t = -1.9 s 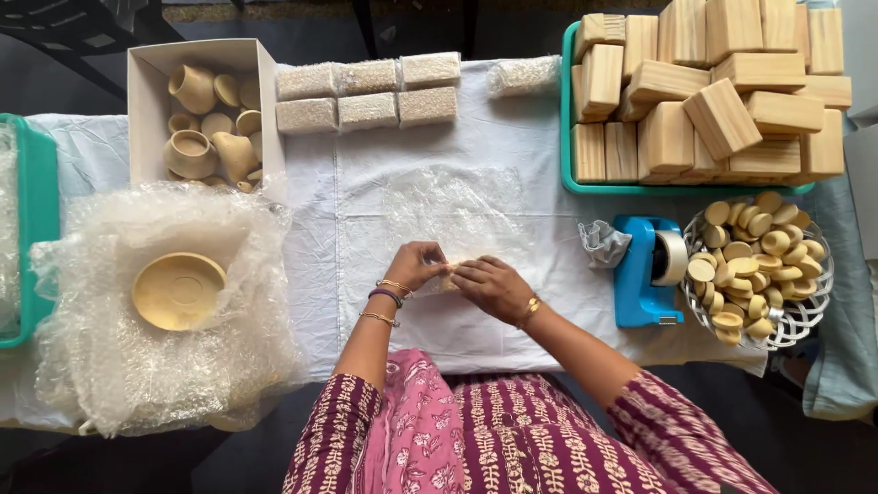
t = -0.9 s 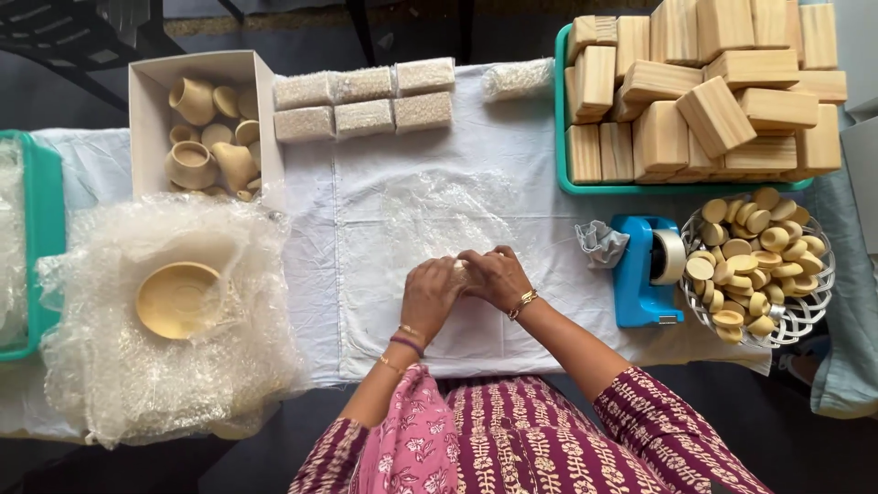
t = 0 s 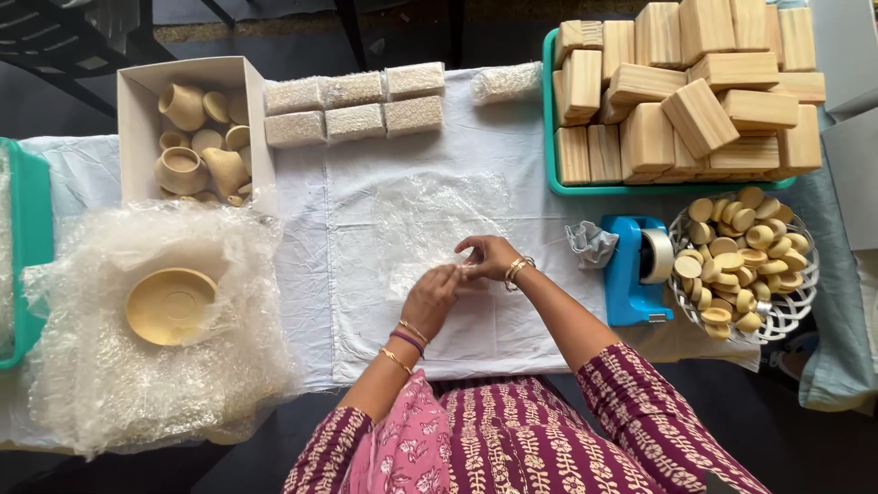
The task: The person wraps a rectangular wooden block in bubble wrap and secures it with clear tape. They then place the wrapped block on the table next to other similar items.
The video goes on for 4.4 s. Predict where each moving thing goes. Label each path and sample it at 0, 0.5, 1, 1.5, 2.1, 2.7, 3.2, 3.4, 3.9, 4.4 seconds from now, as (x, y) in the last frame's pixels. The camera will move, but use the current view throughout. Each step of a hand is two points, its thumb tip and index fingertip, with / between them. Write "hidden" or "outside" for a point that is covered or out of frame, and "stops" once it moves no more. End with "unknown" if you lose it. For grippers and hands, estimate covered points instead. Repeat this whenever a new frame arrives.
left hand: (452, 290)/(461, 268) (455, 295)/(458, 273) (454, 294)/(460, 267) (457, 290)/(461, 262) (456, 288)/(455, 260) (458, 289)/(445, 234) (458, 291)/(442, 232) (459, 291)/(442, 231) (456, 292)/(445, 232) (421, 268)/(414, 268)
right hand: (464, 276)/(459, 252) (677, 301)/(682, 299) (656, 296)/(661, 298) (657, 324)/(659, 319) (506, 290)/(510, 284) (459, 265)/(462, 261) (459, 245)/(467, 231) (457, 266)/(456, 261) (458, 273)/(461, 263) (453, 279)/(460, 266)

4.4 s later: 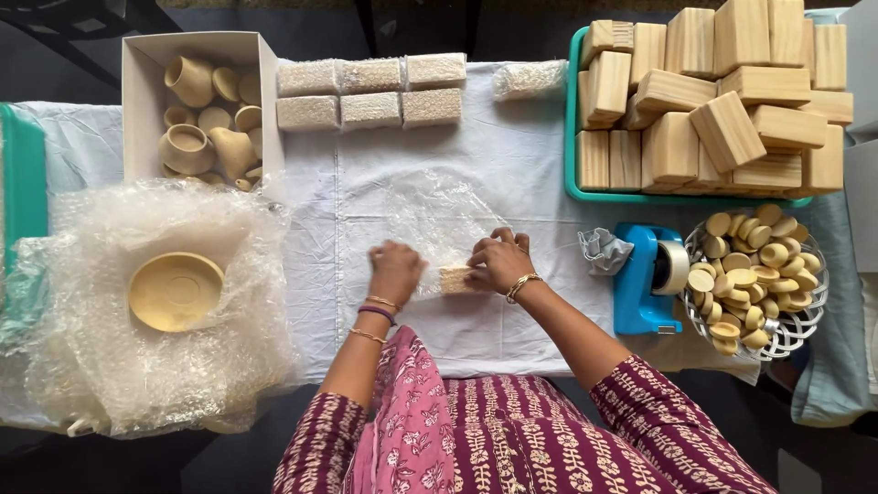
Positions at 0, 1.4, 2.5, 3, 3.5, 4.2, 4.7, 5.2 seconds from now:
clear bubble wrap sheet: (446, 229) (457, 232) (452, 233) (454, 235) (453, 231) (453, 224) (466, 236) (462, 237)
left hand: (432, 269)/(425, 268) (455, 290)/(447, 268) (459, 290)/(448, 267) (459, 292)/(451, 268) (460, 293)/(451, 269) (462, 290)/(439, 242) (454, 230)/(449, 211) (441, 307)/(428, 270)
right hand: (466, 282)/(472, 269) (666, 309)/(674, 308) (510, 297)/(506, 289) (460, 273)/(439, 257) (451, 273)/(429, 249) (462, 282)/(460, 270) (484, 311)/(479, 283) (489, 299)/(480, 281)

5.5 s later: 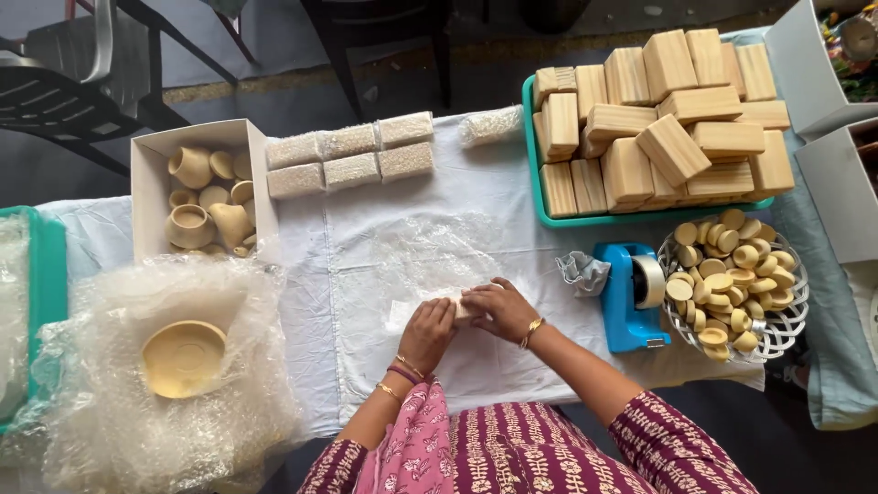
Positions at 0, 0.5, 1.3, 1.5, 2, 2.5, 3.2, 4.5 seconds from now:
rectangular wooden block: (462, 309) (458, 283) (445, 273) (448, 260) (439, 238) (443, 232) (444, 266) (436, 245)
clear bubble wrap sheet: (439, 268) (441, 252) (438, 246) (434, 243) (439, 234) (440, 230) (440, 266) (436, 244)
left hand: (455, 329)/(453, 302) (452, 291)/(446, 273) (443, 264)/(439, 259) (445, 277)/(439, 256) (441, 245)/(435, 232) (441, 247)/(437, 223) (435, 272)/(433, 254) (419, 263)/(426, 247)
right hand: (473, 321)/(465, 298) (476, 289)/(470, 265) (451, 283)/(446, 261) (454, 269)/(449, 252) (453, 253)/(438, 227) (455, 251)/(441, 209) (454, 261)/(449, 248) (461, 250)/(452, 244)

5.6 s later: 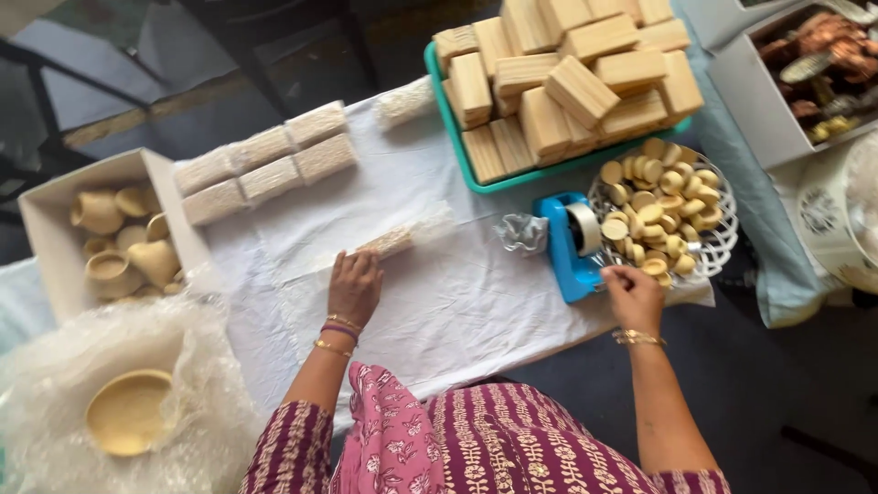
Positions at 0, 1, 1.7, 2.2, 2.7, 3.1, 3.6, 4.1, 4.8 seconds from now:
right hand: (604, 274)/(608, 272) (511, 297)/(511, 293) (406, 244)/(421, 249) (416, 253)/(431, 249) (419, 268)/(402, 246) (408, 263)/(402, 234) (546, 253)/(547, 245) (590, 269)/(600, 268) (607, 298)/(605, 298)

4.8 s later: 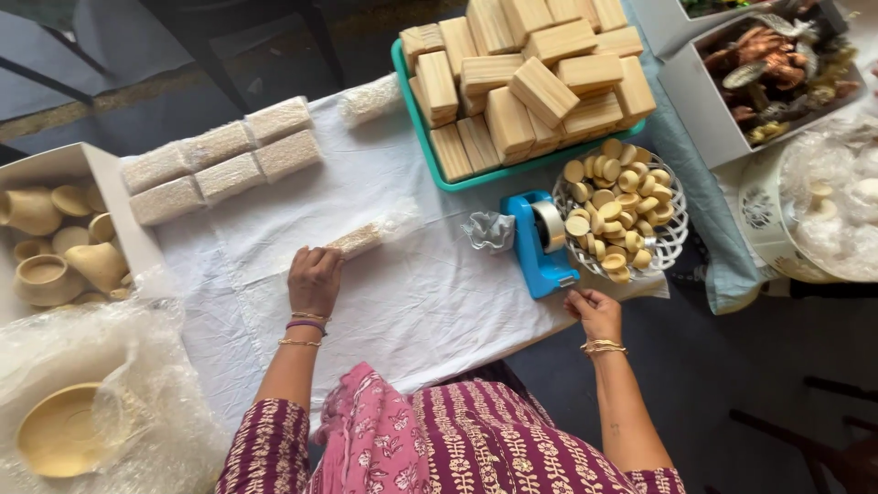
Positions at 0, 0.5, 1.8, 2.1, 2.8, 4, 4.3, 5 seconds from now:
rectangular wooden block: (354, 243) (355, 248) (361, 250) (360, 249) (343, 272) (365, 297) (370, 300) (362, 289)
clear bubble wrap sheet: (357, 242) (357, 245) (360, 247) (361, 246) (334, 272) (363, 295) (360, 294) (358, 288)
left hand: (344, 258)/(340, 252) (344, 262)/(341, 260) (342, 268)/(346, 248) (336, 267)/(344, 246) (311, 287)/(320, 275) (306, 303)/(325, 272) (339, 280)/(349, 270) (335, 262)/(333, 262)
right hand: (572, 291)/(571, 291) (566, 326)/(565, 325) (354, 259)/(370, 243) (367, 261)/(382, 244) (356, 294)/(355, 262) (378, 311)/(381, 291) (375, 314)/(376, 292) (342, 292)/(331, 263)

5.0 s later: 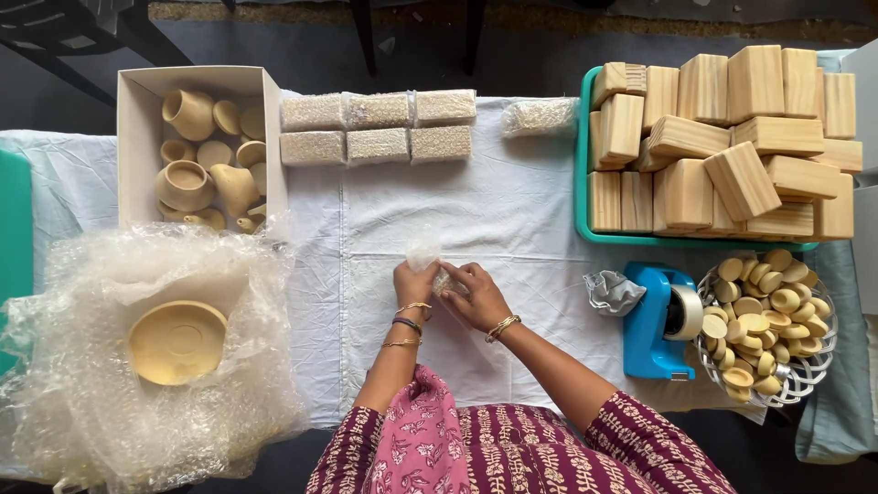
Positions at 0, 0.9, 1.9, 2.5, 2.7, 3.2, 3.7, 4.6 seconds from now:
rectangular wooden block: (458, 296) (451, 287) (446, 279) (454, 289) (457, 291) (457, 294) (449, 292) (445, 296)
left hand: (437, 259)/(433, 257) (419, 241)/(406, 237) (416, 254)/(418, 251) (414, 266)/(401, 271) (414, 262)/(409, 260) (417, 269)/(414, 257) (419, 257)/(382, 249) (404, 262)/(390, 255)
right hand: (443, 296)/(441, 262) (441, 290)/(434, 267) (437, 279)/(422, 258) (436, 285)/(416, 261) (435, 278)/(419, 262) (443, 265)/(427, 244) (425, 257)/(426, 246) (411, 254)/(413, 244)

